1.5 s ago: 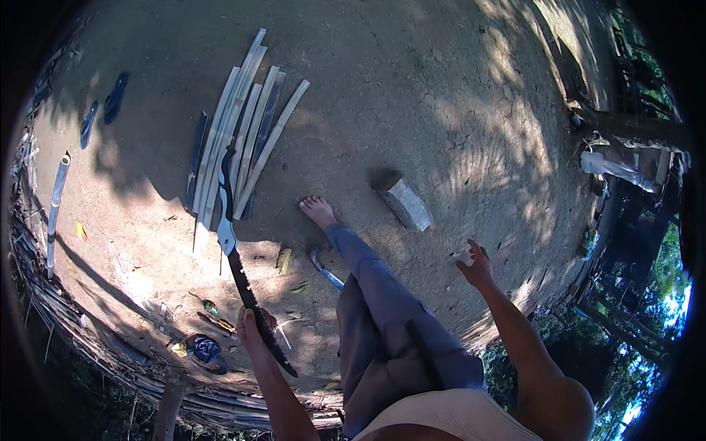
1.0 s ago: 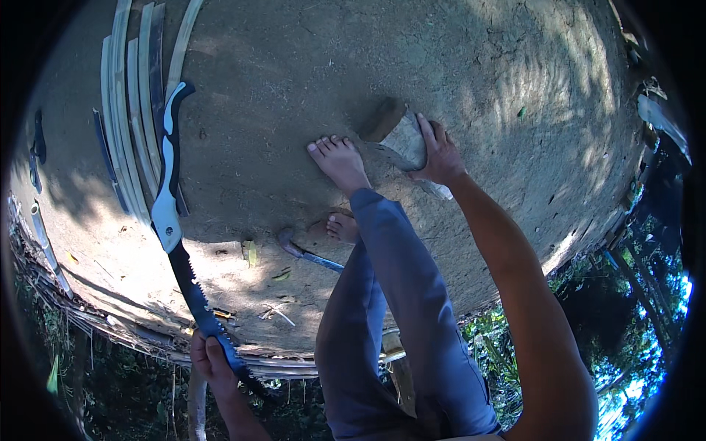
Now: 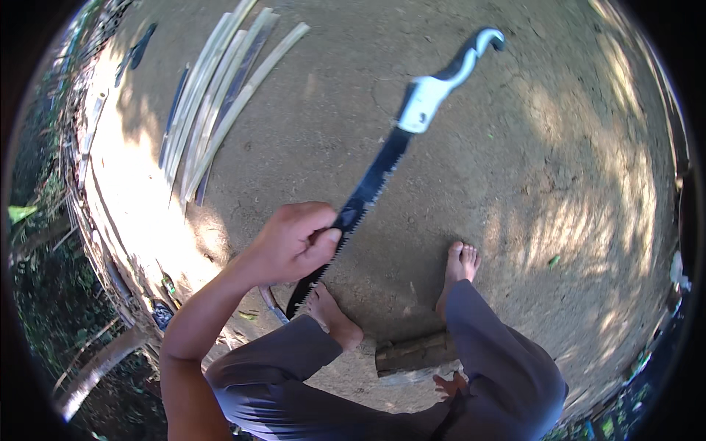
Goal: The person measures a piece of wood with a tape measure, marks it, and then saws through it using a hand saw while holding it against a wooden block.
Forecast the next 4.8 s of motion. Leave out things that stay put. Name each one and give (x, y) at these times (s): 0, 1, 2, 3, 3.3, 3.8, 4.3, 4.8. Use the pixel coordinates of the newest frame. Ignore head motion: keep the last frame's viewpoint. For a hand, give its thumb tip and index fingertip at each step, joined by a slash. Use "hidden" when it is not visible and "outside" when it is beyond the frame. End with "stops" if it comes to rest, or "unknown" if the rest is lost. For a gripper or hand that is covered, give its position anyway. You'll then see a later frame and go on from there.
folding hand saw with black and white handle: (406, 132) (413, 162) (425, 153) (368, 196) (287, 229) (263, 250) stops
green and black tape measure: (166, 279) (166, 279) (166, 279) (166, 279) (166, 279) (166, 279) (180, 276) (206, 275)
machete with curved brown handle: (274, 305) (274, 305) (225, 303) (242, 300) stops
left hand: (335, 236)/(321, 236) (226, 284)/(215, 274) (236, 288)/(230, 284) (297, 326)/(293, 325) (227, 306)/(222, 304) (187, 279)/(185, 280) (182, 273)/(176, 280) (223, 280)/(203, 269)
right hand: (455, 243)/(461, 243) (510, 201)/(513, 185) (503, 232)/(512, 224) (441, 218)/(442, 202) (350, 213)/(337, 195) (232, 236)/(214, 210) (230, 242)/(218, 209) (190, 231)/(194, 210)

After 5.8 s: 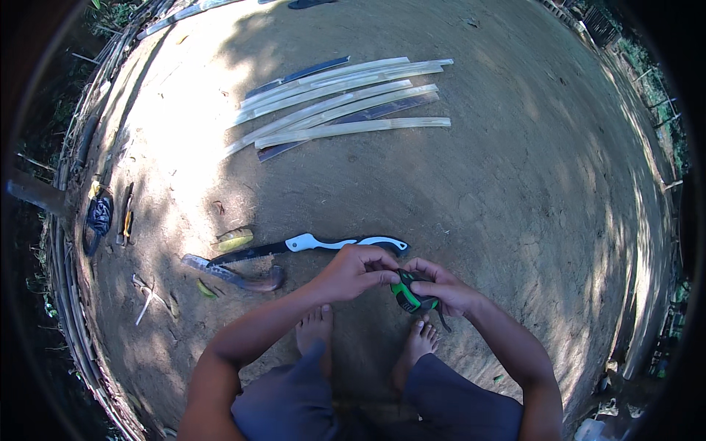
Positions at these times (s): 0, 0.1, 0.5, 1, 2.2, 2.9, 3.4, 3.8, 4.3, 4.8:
green and black tape measure: (410, 291) (405, 292) (438, 286) (411, 273) (494, 274) (447, 229) (436, 223) (437, 220) (431, 221) (430, 223)
bamboo strip: (353, 128) (353, 128) (353, 128) (353, 128) (375, 215) (355, 223) (353, 223) (373, 225) (377, 227) (383, 228)
left hand: (392, 283)/(398, 272) (389, 285)/(388, 278) (334, 239)/(329, 245) (270, 177)/(271, 183) (300, 230)/(299, 241) (265, 207)/(289, 216) (272, 225)/(281, 217) (274, 230)/(282, 222) (273, 232)/(282, 223) (271, 236)/(279, 228)
right hand: (408, 292)/(402, 275) (400, 312)/(399, 284) (433, 288)/(421, 277) (408, 279)/(404, 276) (487, 276)/(485, 274) (443, 232)/(442, 231) (432, 225)/(430, 224) (431, 224)/(428, 221) (425, 227)/(422, 218) (426, 228)/(429, 223)

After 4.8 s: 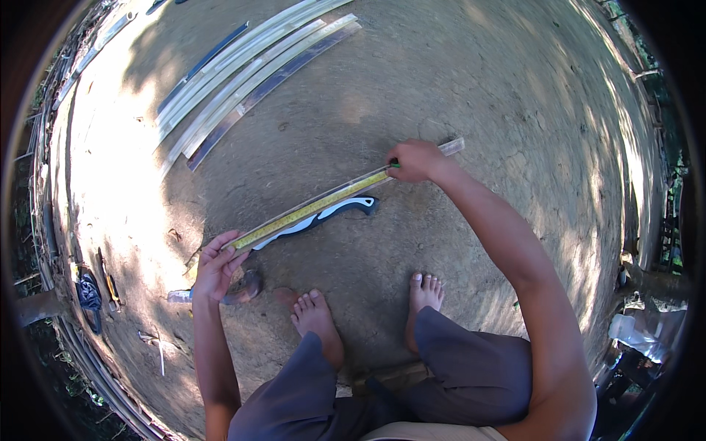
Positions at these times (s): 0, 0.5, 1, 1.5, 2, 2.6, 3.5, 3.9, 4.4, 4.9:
folding hand saw with black and white handle: (267, 241) (267, 241) (267, 241) (267, 241) (267, 241) (267, 241) (267, 241) (267, 241) (267, 241) (253, 246)
green and black tape measure: (395, 166) (394, 178) (433, 221) (430, 224) (429, 225) (435, 229) (428, 218) (411, 268) (433, 162) hidden
bamboo strip: (344, 190) (355, 193) (398, 232) (401, 232) (412, 223) (416, 224) (413, 214) (388, 172) (251, 175) (171, 312)
left hand: (231, 246)/(236, 234) (240, 257)/(245, 245) (291, 288)/(296, 278) (304, 292)/(296, 279) (403, 230)/(398, 229) (406, 233)/(402, 233) (407, 219)/(403, 219) (378, 182)/(378, 185) (239, 180)/(251, 182) (170, 316)/(181, 312)
right hand: (392, 173)/(394, 166) (397, 182)/(399, 174) (435, 222)/(437, 216) (431, 225)/(434, 222) (431, 227)/(434, 222) (434, 230)/(434, 227) (428, 223)/(429, 204) (408, 289)/(407, 233) (424, 168)/(429, 143) (332, 216)/(314, 203)

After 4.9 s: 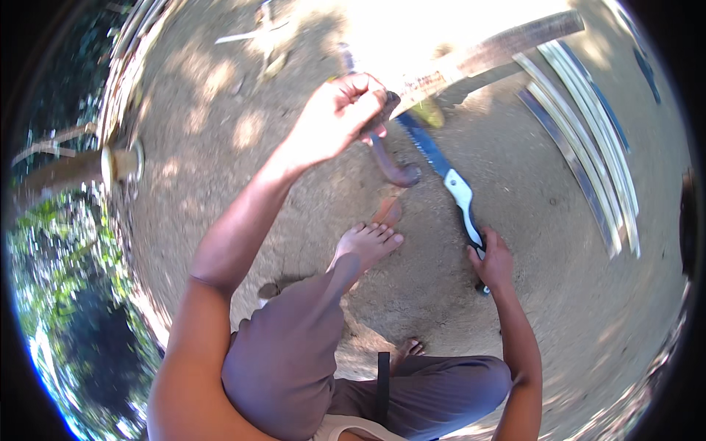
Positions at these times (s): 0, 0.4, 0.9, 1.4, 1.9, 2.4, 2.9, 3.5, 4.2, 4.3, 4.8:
folding hand saw with black and white handle: (455, 183) (480, 192) (397, 287) (299, 375) (342, 376) (345, 372) (346, 372) (365, 376) (367, 367) (356, 368) (332, 363)
bamboo strip: (395, 101) (202, 291) (287, 329) (300, 345) (311, 351) (309, 354) (309, 354) (310, 354) (313, 353) (313, 350) (298, 353)
left hand: (382, 93)/(385, 108) (195, 295)/(207, 296) (282, 335)/(289, 335) (295, 349)/(302, 347) (306, 354)/(314, 353) (305, 357)/(314, 355) (309, 356)/(316, 355) (308, 356)/(317, 356) (322, 361)/(316, 359) (319, 359)/(315, 357) (306, 357)/(297, 357)
right hand: (472, 248)/(483, 230) (491, 250)/(495, 243) (407, 312)/(404, 296) (337, 390)/(339, 376) (381, 384)/(383, 370) (384, 381)/(383, 366) (383, 381)/(383, 366) (397, 383)/(399, 369) (400, 376)/(402, 362) (391, 378)/(393, 364) (366, 375)/(372, 363)

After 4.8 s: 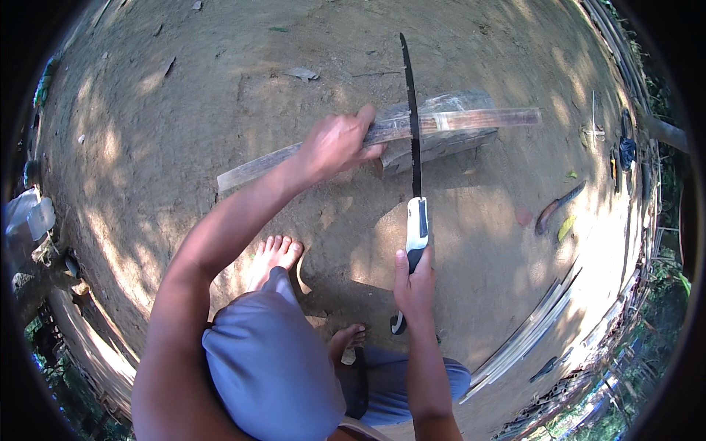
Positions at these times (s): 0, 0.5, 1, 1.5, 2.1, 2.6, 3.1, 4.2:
folding hand saw with black and white handle: (417, 200) (419, 210) (388, 219) (389, 221) (402, 246) (405, 254) (402, 242) (409, 271)
bamboo strip: (382, 131) (374, 136) (362, 145) (363, 144) (364, 148) (362, 148) stops
left hand: (379, 146)/(363, 126) (376, 155)/(352, 134) (351, 147)/(335, 160) (354, 143)/(335, 163) (357, 142)/(338, 167) (355, 144)/(338, 167) (348, 165)/(338, 159) (344, 165)/(336, 159)
right hand: (400, 251)/(410, 248) (399, 260)/(409, 257) (387, 272)/(398, 260) (390, 274)/(406, 261) (400, 295)/(412, 284) (401, 295)/(411, 288) (400, 291)/(412, 282) (401, 309)/(413, 300)

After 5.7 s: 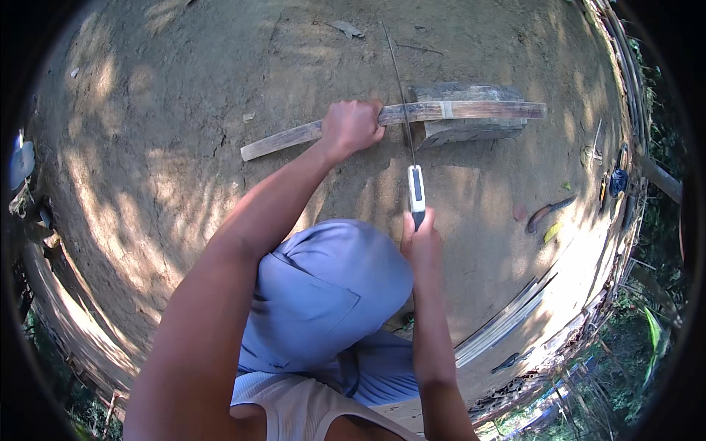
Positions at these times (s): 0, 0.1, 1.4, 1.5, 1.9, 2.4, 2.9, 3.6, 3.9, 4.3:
folding hand saw with black and white handle: (415, 166) (417, 204) (453, 231) (446, 215) (432, 191) (428, 176) (426, 232) (427, 163) (458, 228) (465, 229)
bamboo strip: (393, 115) (394, 118) (419, 114) (419, 113) (418, 113) (416, 115) (417, 118) (416, 121) (419, 117) (408, 131)
left hand: (378, 127)/(369, 117) (381, 130)/(373, 121) (417, 119)/(397, 116) (418, 118)/(397, 116) (418, 111)/(389, 120) (418, 114)/(389, 123) (414, 109)/(386, 124) (412, 107)/(392, 127) (411, 107)/(393, 118) (401, 143)/(393, 131)
right hand: (407, 212)/(419, 207) (409, 251)/(421, 245) (433, 282)/(440, 277) (430, 265)/(440, 257) (421, 241)/(434, 232) (416, 226)/(430, 219) (416, 252)/(432, 242) (416, 220)/(434, 211) (422, 253)/(443, 246) (446, 243)/(470, 250)

